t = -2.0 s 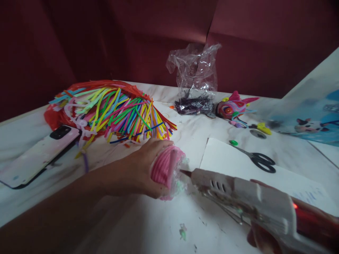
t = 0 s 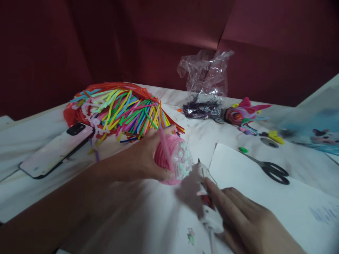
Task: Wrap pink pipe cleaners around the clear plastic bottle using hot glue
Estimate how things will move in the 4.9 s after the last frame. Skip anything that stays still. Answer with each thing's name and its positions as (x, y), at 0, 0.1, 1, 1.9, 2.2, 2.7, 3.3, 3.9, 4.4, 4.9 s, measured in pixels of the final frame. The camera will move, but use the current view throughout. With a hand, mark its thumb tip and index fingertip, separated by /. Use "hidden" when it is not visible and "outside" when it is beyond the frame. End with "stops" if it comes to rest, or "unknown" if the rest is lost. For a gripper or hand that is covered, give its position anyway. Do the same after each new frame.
plastic bottle wrapped in pink pipe cleaners: (174, 159) (173, 161) (172, 169) (175, 174) (174, 174) (173, 175) (172, 159) (167, 153) (161, 147) (165, 146)
white hot glue gun: (207, 199) (198, 200) (184, 212) stops
left hand: (174, 179)/(176, 130) (174, 181)/(177, 133) (175, 196)/(179, 152) (174, 194)/(180, 153) (176, 194)/(181, 155) (174, 196)/(180, 151) (174, 157)/(176, 141) (157, 127)/(176, 145) unknown
right hand: (221, 217)/(204, 179) (211, 221)/(194, 184) (180, 169)/(176, 180) (157, 175)/(176, 178) (168, 178)/(176, 181) unknown

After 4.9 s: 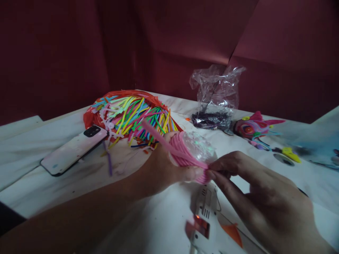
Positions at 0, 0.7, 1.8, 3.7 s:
plastic bottle wrapped in pink pipe cleaners: (192, 157) (189, 158) (186, 159) (184, 160)
left hand: (201, 173)/(190, 145) (204, 170)/(190, 147) (197, 158)/(186, 145) (192, 164)/(185, 145)
right hand: (227, 171)/(214, 175) (216, 175)/(206, 171) (205, 177)/(198, 175) (214, 169)/(209, 168)

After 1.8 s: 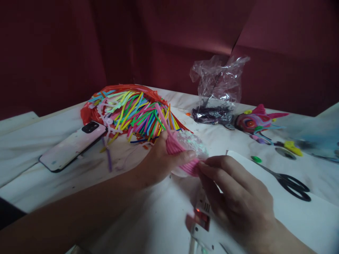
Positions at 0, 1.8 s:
left hand: (197, 151)/(186, 138) (193, 157)/(184, 138)
right hand: (206, 171)/(199, 169) (216, 162)/(210, 161)

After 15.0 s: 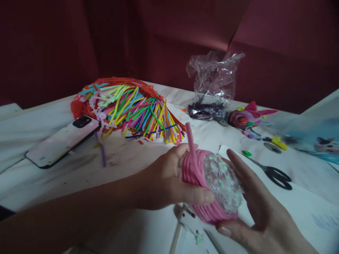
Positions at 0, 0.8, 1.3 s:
left hand: (219, 203)/(212, 163) (216, 188)/(210, 157) (216, 191)/(211, 160)
right hand: (218, 209)/(233, 153) (205, 196)/(223, 154) (204, 201)/(219, 162)

